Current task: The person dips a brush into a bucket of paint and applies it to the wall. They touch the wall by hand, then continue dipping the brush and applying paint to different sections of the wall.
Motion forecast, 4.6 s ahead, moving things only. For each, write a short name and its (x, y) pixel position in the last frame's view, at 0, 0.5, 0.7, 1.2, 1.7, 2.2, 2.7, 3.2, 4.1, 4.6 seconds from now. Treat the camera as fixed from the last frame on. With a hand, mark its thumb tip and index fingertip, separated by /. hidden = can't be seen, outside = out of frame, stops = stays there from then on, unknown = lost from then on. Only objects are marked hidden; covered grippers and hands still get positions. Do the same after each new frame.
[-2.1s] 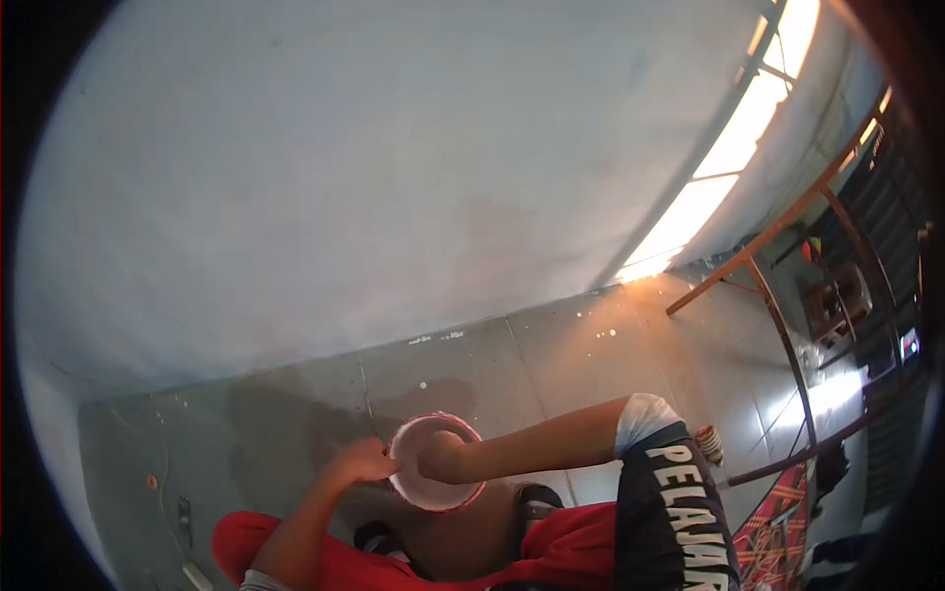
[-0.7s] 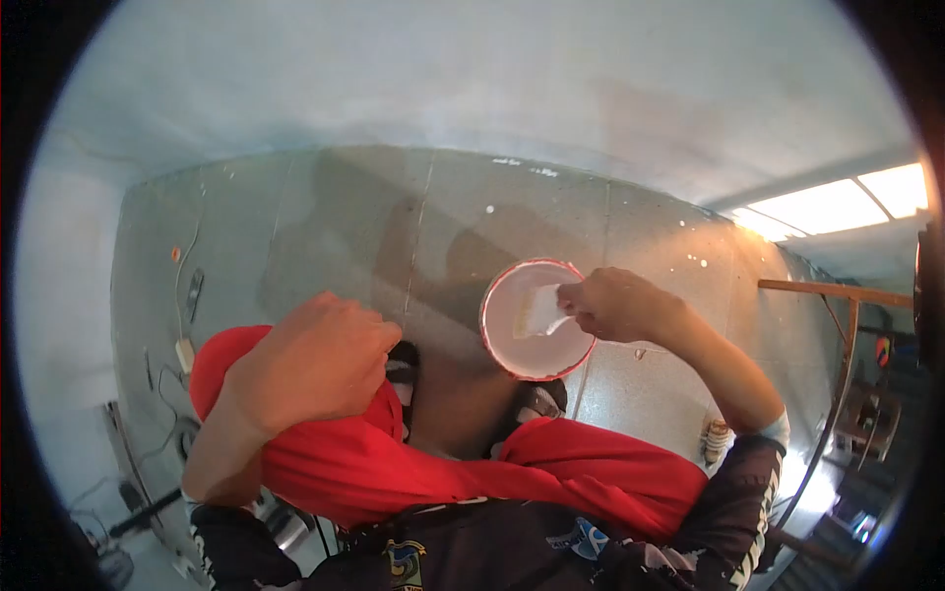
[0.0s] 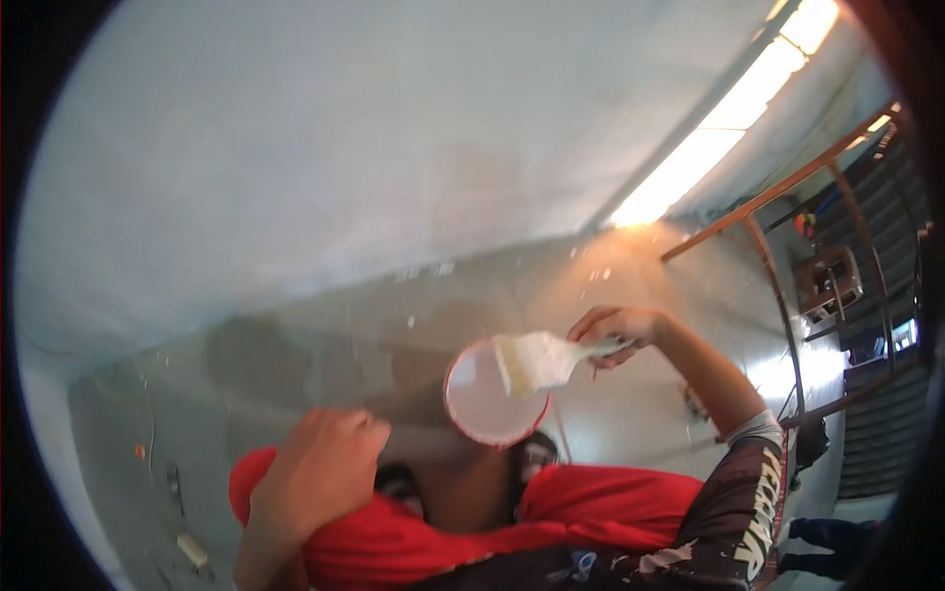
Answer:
white paintbrush: (546, 359) (492, 390) (480, 396) (476, 399) (481, 394) (511, 387) (531, 372) (532, 372) (706, 43) (666, 74)
left hand: (370, 447)/(364, 446) (365, 476)/(357, 473) (366, 478)/(356, 473) (353, 478)/(351, 468) (356, 469)/(356, 459) (367, 460)/(367, 451) (389, 455)/(382, 447) (392, 453)/(381, 444) (399, 447)/(385, 435) (398, 444)/(379, 435)
right hand: (585, 340)/(569, 356) (509, 394)/(507, 391) (492, 396)/(492, 395) (490, 398)/(490, 399) (500, 395)/(500, 391) (548, 378)/(544, 377) (564, 355)/(576, 374) (562, 358)/(572, 375) (735, 95)/(714, 90) (689, 107)/(686, 104)

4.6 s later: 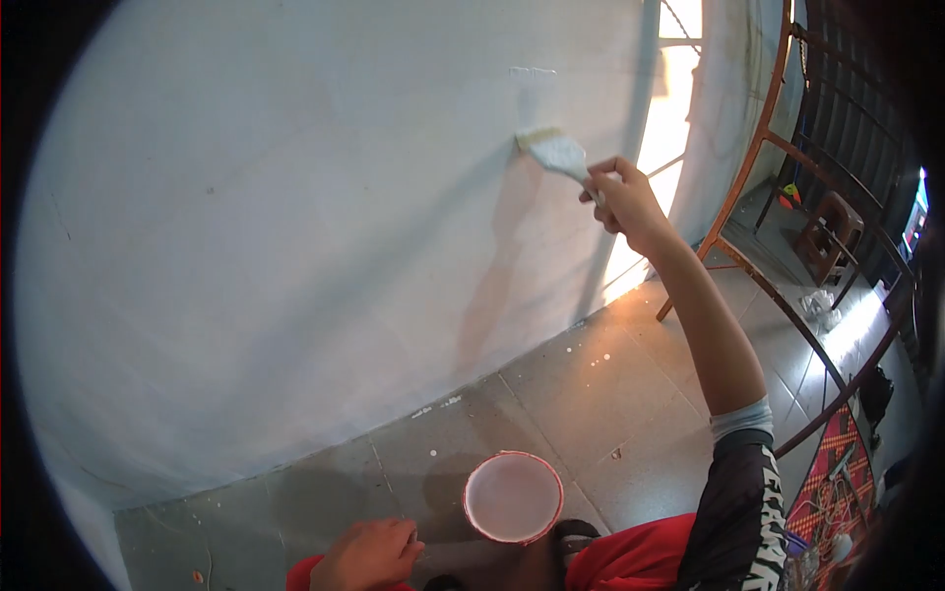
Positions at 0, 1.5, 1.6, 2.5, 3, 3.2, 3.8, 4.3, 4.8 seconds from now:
white paintbrush: (561, 155) outside outside outside (592, 173) (592, 62) (595, 205) (522, 381) (508, 482)
left hand: (421, 544)/(408, 539) (426, 517)/(415, 513) (424, 516)/(415, 513) (440, 499)/(425, 504) (443, 513)/(425, 518) (433, 500)/(425, 504) (439, 512)/(426, 513) (415, 534)/(406, 532) (401, 538)/(398, 536)
right hand: (591, 177)/(592, 172) outside outside outside (631, 182)/(625, 184) (637, 61)/(631, 62) (627, 213)/(628, 220) (558, 375)/(562, 370) (528, 475)/(529, 461)

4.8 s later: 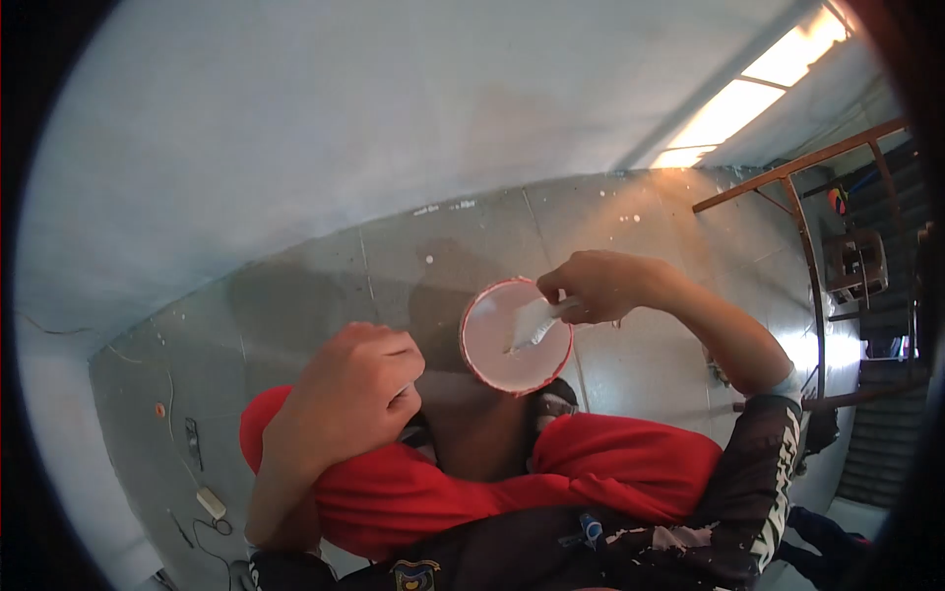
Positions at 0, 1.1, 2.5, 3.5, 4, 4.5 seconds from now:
white paintbrush: (536, 321) hidden (575, 306) hidden outside hidden
left hand: (405, 380)/(401, 377) (386, 377)/(398, 359) (416, 372)/(425, 359) (495, 312)/(484, 301) (475, 310)/(469, 297) (474, 310)/(465, 299)
right hand: (564, 319)/(566, 302) (509, 340)/(497, 331) (615, 295)/(603, 306) unknown

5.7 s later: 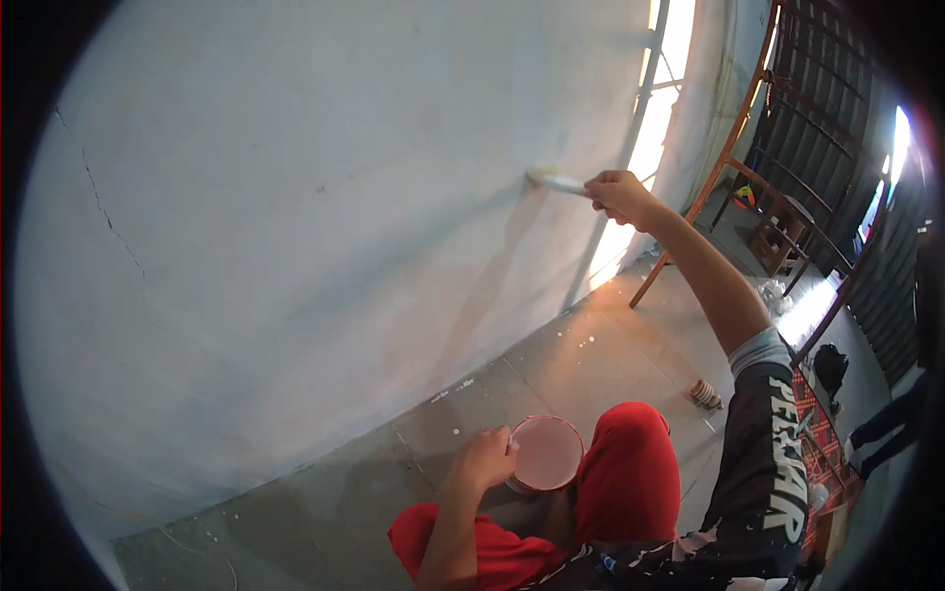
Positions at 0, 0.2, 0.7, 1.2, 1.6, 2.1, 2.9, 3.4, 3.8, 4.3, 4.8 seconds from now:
white paintbrush: (560, 183) (570, 145) (570, 89) (584, 77) (579, 152) (611, 76) (559, 438) (543, 449) (532, 457) (526, 457) (547, 448)
left hand: (515, 442)/(504, 439) (514, 441)/(503, 440) (515, 441)/(502, 441) (513, 440)/(502, 439) (515, 440)/(502, 439) (511, 439)/(499, 440) (516, 445)/(513, 450) (451, 428)/(448, 423) (451, 430)/(444, 426) (454, 431)/(445, 426) (491, 423)/(492, 414)
right hand: (588, 185)/(588, 189) (611, 146)/(597, 147) (597, 113)/(595, 110) (621, 82)/(610, 80) (599, 165)/(601, 168) (634, 93)/(630, 95) (571, 434)/(558, 425) (554, 461)/(549, 458) (551, 461)/(543, 458) (544, 460)/(535, 454) (574, 445)/(558, 433)

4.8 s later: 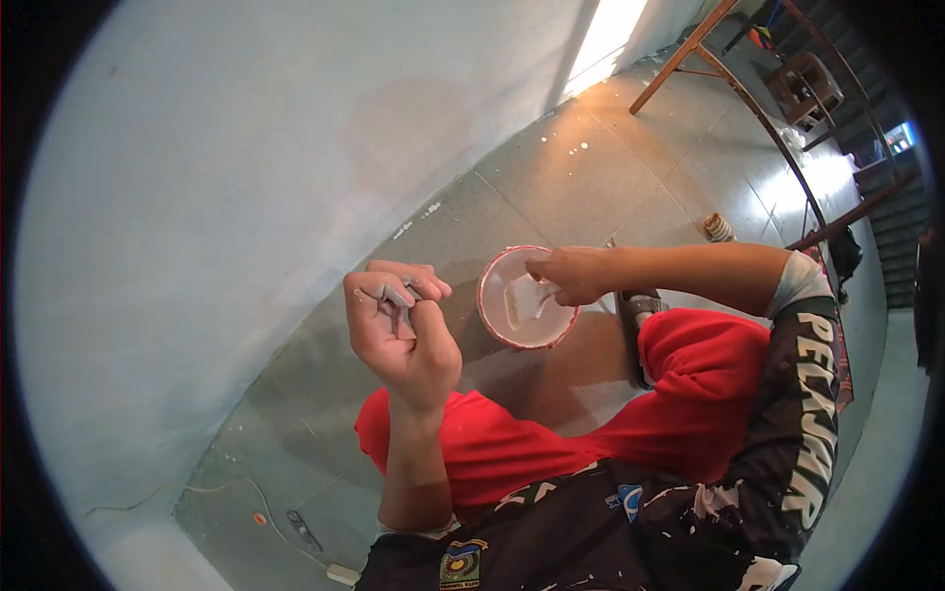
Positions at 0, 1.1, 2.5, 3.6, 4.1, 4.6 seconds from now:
white paintbrush: (529, 297) (533, 238) hidden hidden outside hidden
left hand: (417, 301)/(408, 295) (503, 326)/(514, 304) (553, 241)/(550, 233) (606, 213)/(601, 203) (582, 208)/(576, 201) (581, 209)/(577, 200)
right hand: (564, 294)/(542, 276) (556, 217)/(559, 216) outside unknown

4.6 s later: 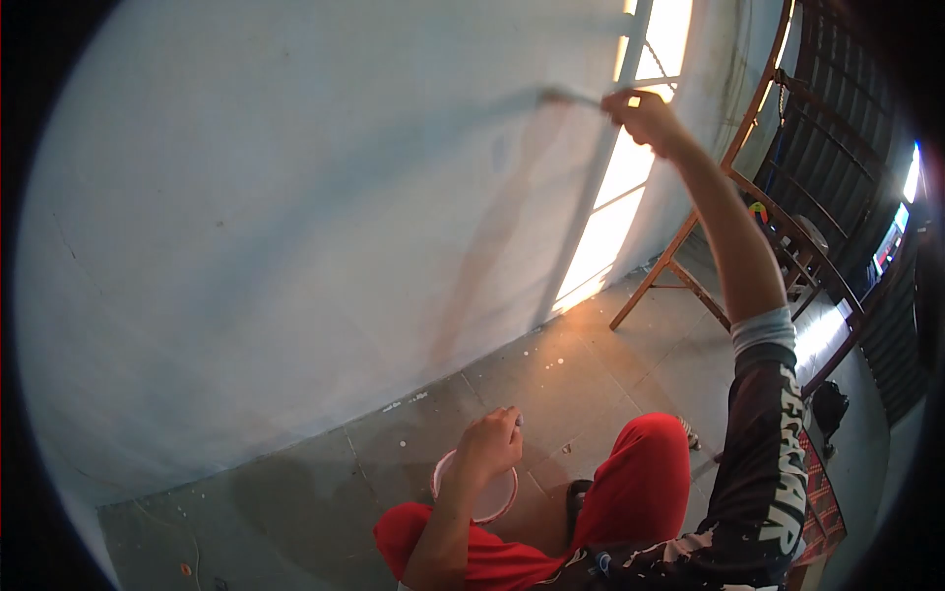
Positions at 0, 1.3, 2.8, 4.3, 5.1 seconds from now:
white paintbrush: (573, 99) hidden (575, 228) (615, 52) outside
left hand: (515, 426)/(515, 419) (519, 427)/(518, 422) (517, 429)/(516, 424) (497, 425)/(496, 420) (481, 426)/(481, 421)
right hand: (606, 103)/(606, 104) (652, 39)/(646, 36) (597, 235)/(594, 233) (632, 68)/(634, 68) (634, 3)/(628, 1)

